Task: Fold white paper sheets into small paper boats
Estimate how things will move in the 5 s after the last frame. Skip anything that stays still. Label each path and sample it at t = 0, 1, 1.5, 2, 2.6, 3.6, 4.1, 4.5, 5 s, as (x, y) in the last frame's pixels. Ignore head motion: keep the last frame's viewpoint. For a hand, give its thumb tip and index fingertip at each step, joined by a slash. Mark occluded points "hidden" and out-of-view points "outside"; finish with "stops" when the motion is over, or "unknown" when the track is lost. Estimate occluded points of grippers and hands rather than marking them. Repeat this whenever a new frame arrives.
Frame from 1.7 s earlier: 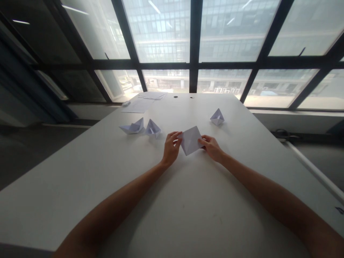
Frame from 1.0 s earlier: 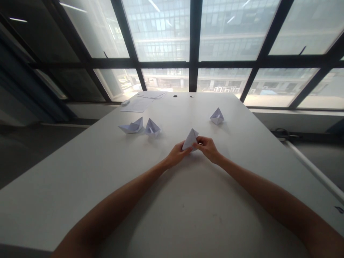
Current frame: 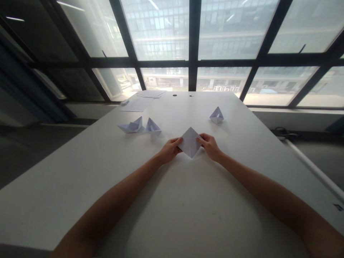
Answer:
white folded paper boat: (190, 143) (188, 146) (187, 145) (188, 144) (183, 140) (178, 137) (188, 137) (190, 139) (191, 142)
left hand: (183, 138)/(187, 141) (191, 145)/(194, 144) (187, 141)/(192, 139) (187, 141)/(191, 144) (172, 131)/(178, 132) (176, 133)/(178, 134) (188, 142)/(191, 140) (190, 143)/(193, 143) (192, 145)/(194, 143)
right hand: (196, 139)/(196, 139) (191, 143)/(195, 139) (188, 148)/(192, 153) (186, 150)/(189, 156) (188, 151)/(190, 156) (189, 145)/(191, 153) (192, 141)/(193, 147) (193, 142)/(197, 136) (190, 145)/(194, 141)

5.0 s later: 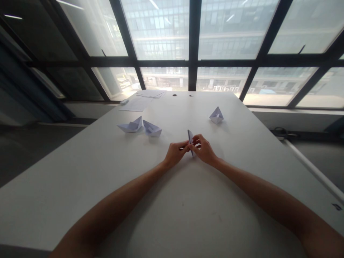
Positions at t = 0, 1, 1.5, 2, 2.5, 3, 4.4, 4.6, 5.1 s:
white folded paper boat: (191, 142) (191, 140) (189, 143) (190, 146) (189, 146) (188, 135) (191, 148) stops
left hand: (192, 145)/(194, 144) (184, 139)/(186, 136) (190, 145)/(187, 138) (187, 140)/(188, 145) (188, 141)/(189, 144) (174, 133)/(174, 135) (188, 147)/(189, 149) (188, 146)/(189, 148) (187, 148)/(190, 145)
right hand: (189, 145)/(193, 141) (198, 139)/(193, 135) (192, 143)/(192, 140) (194, 140)/(198, 148) (193, 141)/(194, 148) (201, 134)/(201, 138) (194, 145)/(197, 146) (194, 145)/(196, 143) (195, 146)/(193, 140)

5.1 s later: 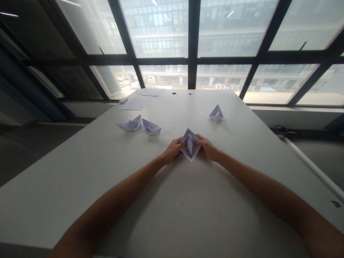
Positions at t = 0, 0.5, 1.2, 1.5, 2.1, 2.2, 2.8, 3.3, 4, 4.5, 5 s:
white folded paper boat: (190, 145) (189, 143) (189, 144) (188, 144) (232, 117) (236, 113) (231, 115) stops
white creased paper boat / sheet: (152, 128) (152, 128) (152, 128) (152, 128) (152, 128) (152, 128) (152, 128) (155, 125) (190, 142) (193, 145) (192, 144)
left hand: (186, 147)/(190, 143) (186, 146)/(187, 146) (185, 147)/(189, 147) (186, 146)/(189, 147) (184, 141)/(183, 135) (184, 141)/(183, 135) (184, 142)/(185, 138) (160, 131)/(159, 128) (186, 153)/(191, 154) (188, 154)/(191, 156) (188, 154)/(195, 154)
right hand: (195, 145)/(193, 139) (193, 143)/(192, 138) (192, 141)/(197, 146) (190, 142)/(193, 146) (235, 116)/(238, 119) (238, 113)/(241, 116) (233, 113)/(236, 115) (243, 101)/(242, 107) (188, 135)/(191, 138) stops

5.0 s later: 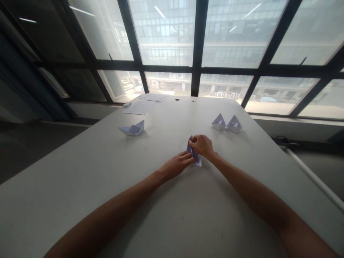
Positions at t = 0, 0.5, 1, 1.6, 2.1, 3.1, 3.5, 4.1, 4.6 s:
white creased paper boat / sheet: (194, 152) (195, 147) (193, 150) (191, 148) (188, 158) (188, 155) stops
left hand: (190, 163)/(197, 164) (185, 158)/(188, 162) (185, 160)/(187, 160) (171, 152)/(175, 155) (179, 148)/(177, 143) (168, 140)/(164, 134) (178, 151)/(178, 145) (171, 150)/(176, 142) (163, 144)/(170, 139)
right hand: (190, 141)/(192, 143) (204, 130)/(206, 133) (205, 136)/(205, 137) (210, 136)/(209, 138) (203, 137)/(201, 138) (208, 136)/(207, 137) (210, 137)/(209, 136) (188, 152)/(190, 145) (190, 153)/(192, 145)

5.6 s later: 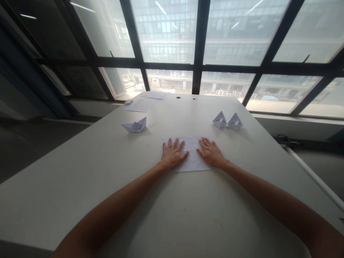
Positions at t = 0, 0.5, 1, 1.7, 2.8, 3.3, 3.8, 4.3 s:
left hand: (187, 152)/(183, 141) (182, 149)/(175, 139) (183, 151)/(186, 142) (187, 152)/(187, 143) (187, 153)/(186, 145) (185, 150)/(186, 146) (185, 151)/(185, 147) (181, 145)/(184, 144)
right hand: (198, 150)/(200, 140) (199, 150)/(203, 141) (200, 153)/(206, 147) (194, 155)/(195, 146) (198, 152)/(197, 146) (204, 144)/(199, 142) (201, 150)/(200, 146) (206, 139)/(208, 136)

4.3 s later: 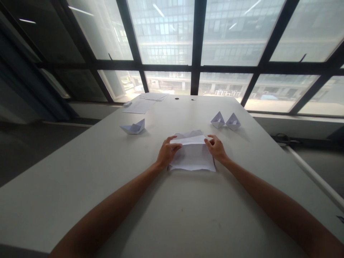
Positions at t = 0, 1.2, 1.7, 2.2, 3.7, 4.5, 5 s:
white creased paper boat / sheet: (192, 150) (192, 143) (192, 149) (193, 150) (193, 153) (191, 154) (190, 156)
left hand: (180, 146)/(182, 145) (177, 142)/(175, 136) (177, 142)/(175, 142) (176, 141)/(175, 140) (175, 143)/(176, 138) (193, 159)/(195, 146) (187, 158)/(184, 146)
right hand: (205, 140)/(207, 136) (206, 140)/(209, 135) (206, 142)/(206, 140) (206, 141)/(206, 141) (207, 141)/(207, 136) (191, 153)/(187, 143) (194, 152)/(196, 142)

